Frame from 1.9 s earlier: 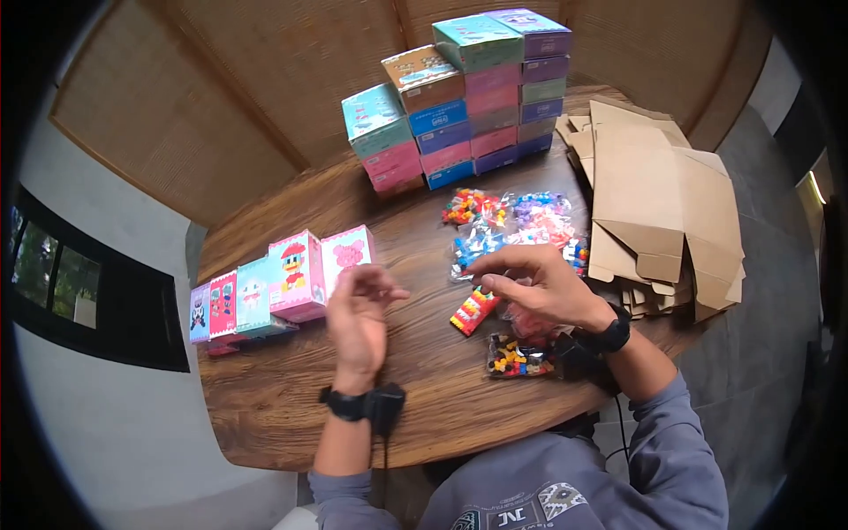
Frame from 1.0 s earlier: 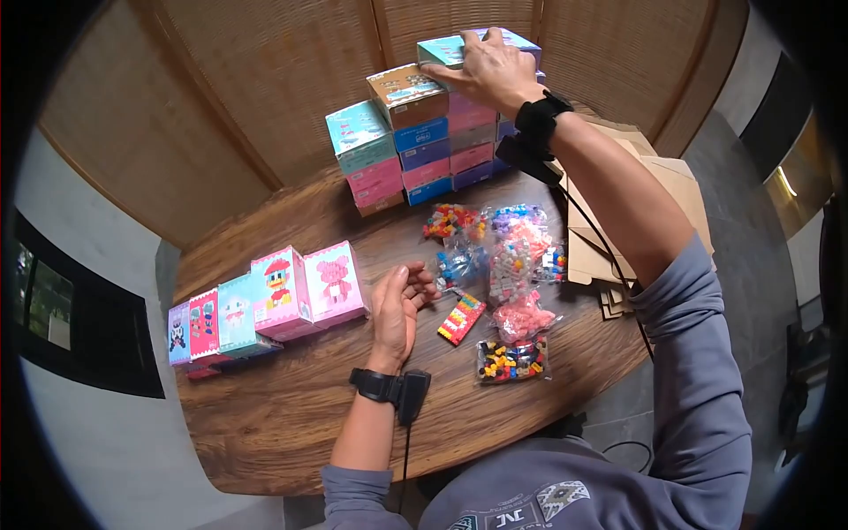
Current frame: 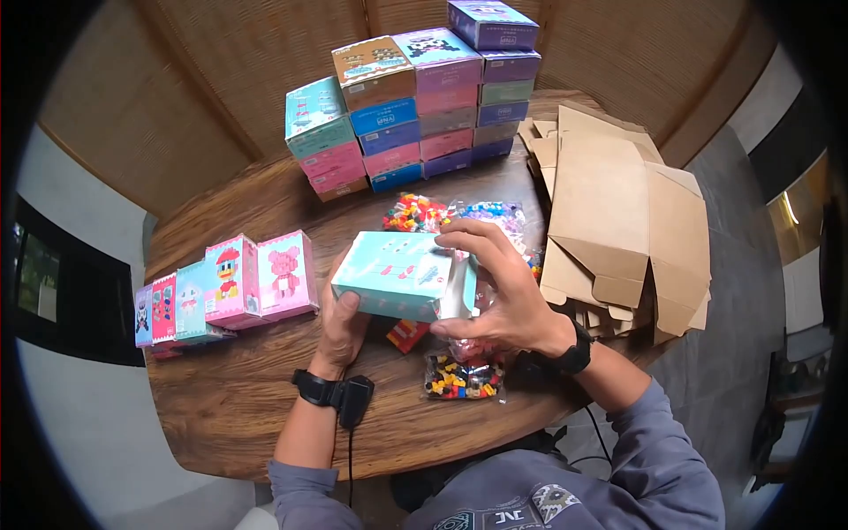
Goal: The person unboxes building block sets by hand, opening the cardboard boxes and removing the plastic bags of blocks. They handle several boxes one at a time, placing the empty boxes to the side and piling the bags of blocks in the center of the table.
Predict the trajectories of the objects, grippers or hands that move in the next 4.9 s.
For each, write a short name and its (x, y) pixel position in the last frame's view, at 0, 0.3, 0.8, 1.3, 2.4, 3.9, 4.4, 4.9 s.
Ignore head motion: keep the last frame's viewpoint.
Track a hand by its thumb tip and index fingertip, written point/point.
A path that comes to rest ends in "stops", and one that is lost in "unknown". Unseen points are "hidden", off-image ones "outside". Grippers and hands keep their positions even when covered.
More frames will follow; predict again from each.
teal cardboard toy box: (401, 276) (392, 278) (382, 283) (388, 279) (369, 295) (363, 300) (348, 302) (347, 299)
left hand: (350, 296)/(365, 249) (327, 281)/(359, 254) (320, 272)/(359, 257) (329, 271)/(365, 256) (297, 270)/(358, 258) (284, 273)/(355, 256) (291, 273)/(356, 256) (293, 273)/(354, 254)
right hand: (435, 329)/(441, 242) (448, 333)/(443, 254) (436, 309)/(431, 290) (442, 291)/(433, 265) (537, 218)/(539, 206) (394, 381)/(359, 312) (392, 344)/(347, 325) (383, 337)/(350, 323)

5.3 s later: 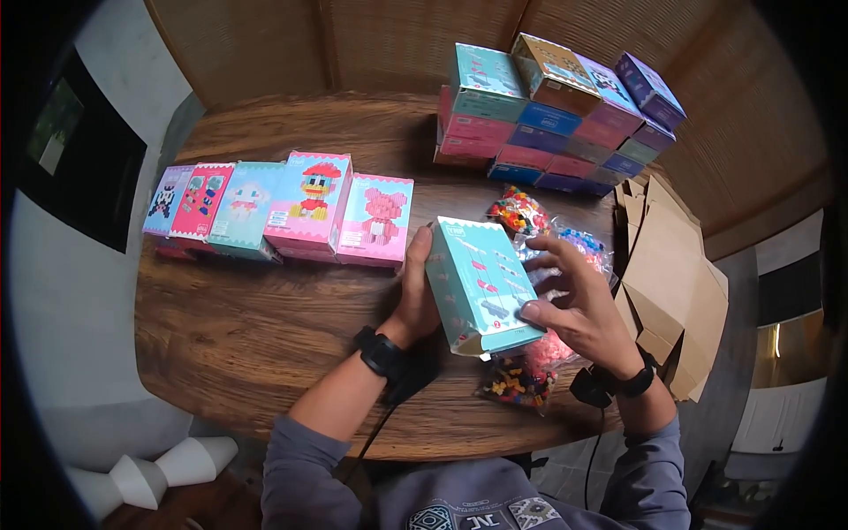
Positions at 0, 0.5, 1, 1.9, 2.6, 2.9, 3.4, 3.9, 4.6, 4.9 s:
teal cardboard toy box: (482, 285) (486, 271) (479, 171) (375, 209) stops
purple cardboard toy box: (649, 90) (649, 90) (649, 90) (649, 90) (645, 83) (657, 81) (538, 277) (512, 271) (518, 286) (514, 287)
left hand: (418, 227)/(480, 237) (414, 219)/(479, 227) (489, 260)/(499, 272) (492, 297)/(497, 283) (489, 276)/(499, 269) (490, 277)/(499, 266) (473, 267)/(486, 209) (482, 267)/(493, 236) (492, 274)/(499, 238) (484, 272)/(497, 237)
right hand: (518, 310)/(531, 241) (514, 311)/(500, 252) (526, 200)/(501, 201) (389, 230)/(418, 208) (635, 89)/(672, 83) (658, 92)/(694, 83) (580, 298)/(586, 230) (561, 306)/(582, 258) (562, 312)/(585, 275) (560, 315)/(581, 279)

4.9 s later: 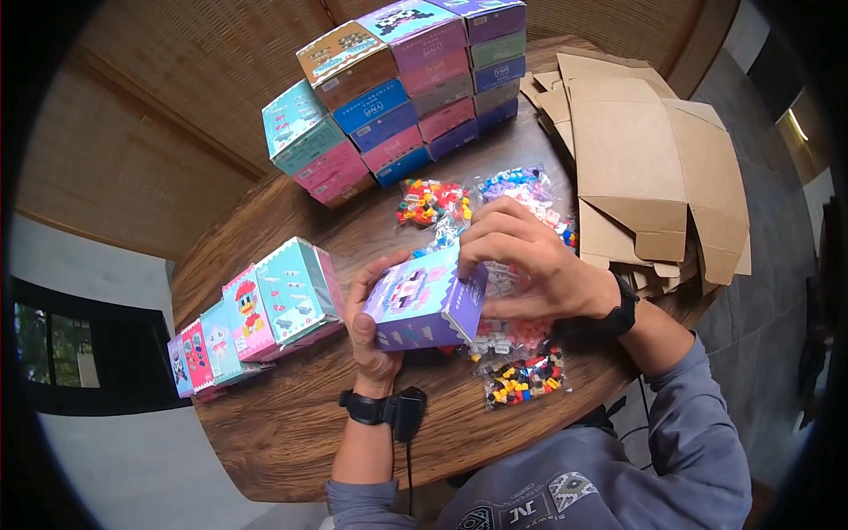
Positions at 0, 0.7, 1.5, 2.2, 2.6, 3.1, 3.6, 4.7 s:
purple cardboard toy box: (424, 299) (416, 301) (413, 299) (406, 299) (415, 303) (391, 299) (393, 326) (402, 301)
clear bag of blue blocks: hidden hidden hidden hidden hidden (462, 280) (470, 230) (455, 219)
left hand: (358, 322)/(389, 257) (355, 311)/(384, 258) (343, 308)/(381, 263) (332, 309)/(379, 264) (348, 315)/(387, 265) (319, 305)/(364, 264) (301, 307)/(370, 276) (320, 312)/(378, 265)
right hand: (483, 303)/(465, 265) (479, 318)/(470, 269) (474, 322)/(460, 278) (469, 309)/(457, 288) (478, 302)/(465, 287) (511, 270)/(508, 250) (508, 236)/(497, 220) (475, 310)/(460, 267)

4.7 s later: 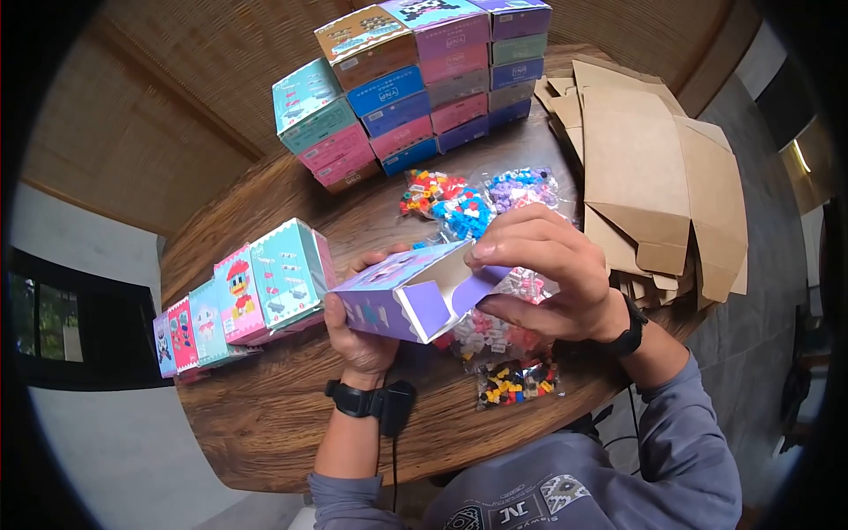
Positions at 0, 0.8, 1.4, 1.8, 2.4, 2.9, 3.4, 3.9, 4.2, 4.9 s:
purple cardboard toy box: (404, 291) (410, 298) (413, 301) (415, 300) (419, 307) (435, 312) (447, 263) (286, 251) (250, 251) (163, 341)
left hand: (318, 297)/(380, 253) (328, 298)/(387, 259) (337, 301)/(391, 257) (339, 300)/(392, 257) (331, 312)/(388, 252) (339, 322)/(396, 248) (338, 276)/(392, 247) (357, 272)/(387, 245) (363, 263)/(391, 249) (371, 292)/(392, 283)
right hand: (482, 305)/(474, 258) (478, 296)/(457, 273) (483, 294)/(467, 276) (482, 296)/(464, 268) (498, 291)/(469, 254) (486, 262)/(454, 256) (508, 255)/(472, 216) (301, 273)/(316, 234) (259, 280)/(276, 244) (161, 353)/(182, 354)

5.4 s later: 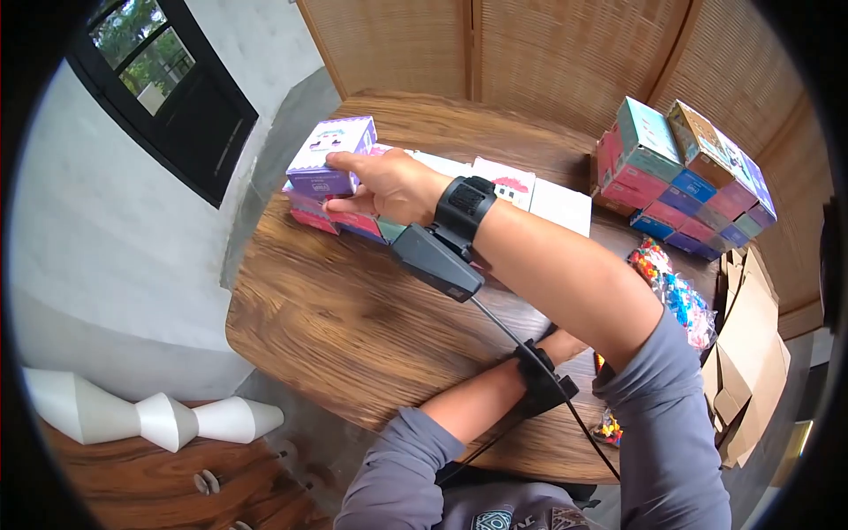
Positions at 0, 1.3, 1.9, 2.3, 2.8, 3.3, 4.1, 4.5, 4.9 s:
brown cardboard toy box: (701, 143) (692, 131) (692, 138) (693, 140) (701, 146) (652, 287) (635, 295) (635, 298) (626, 304)
right hand: (327, 155)/(328, 167) (681, 145)/(710, 125) (692, 167)/(701, 135) (692, 175)/(702, 136) (724, 180)/(730, 146) (687, 336)/(702, 307) (669, 380)/(680, 360) (673, 340)/(688, 317) (689, 352)/(700, 340)

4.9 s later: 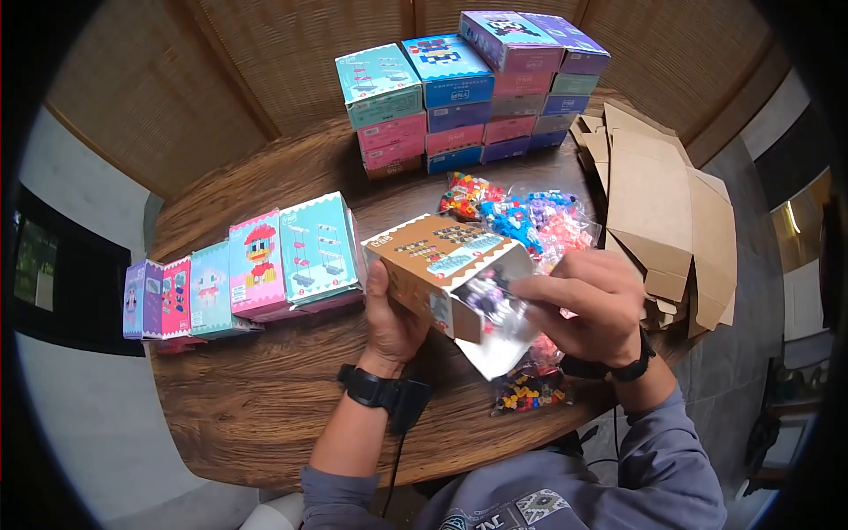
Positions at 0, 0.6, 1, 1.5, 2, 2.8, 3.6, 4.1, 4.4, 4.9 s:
brown cardboard toy box: (444, 269) (411, 273) (408, 273) (418, 273) (432, 274) (438, 282) (460, 286) (473, 236) (499, 225) (509, 245)
clear bag of black, white and purple blocks: (494, 302) (535, 232) (528, 246) (510, 275) hidden hidden hidden hidden hidden hidden
left hand: (364, 264)/(416, 236) (351, 252)/(412, 232) (360, 253)/(420, 229) (352, 259)/(417, 241) (349, 257)/(417, 234) (363, 278)/(425, 241) (379, 291)/(438, 247) (379, 282)/(443, 235) (410, 277)/(458, 235) (463, 314)/(445, 246)
right hand: (527, 300)/(523, 285) (574, 256)/(578, 243) (557, 294)/(562, 284) (537, 341)/(531, 309) (508, 345)/(492, 319) (505, 306)/(500, 275) (553, 237)/(520, 228) (520, 285)/(518, 209) (534, 281)/(548, 202) (557, 313)/(564, 225)

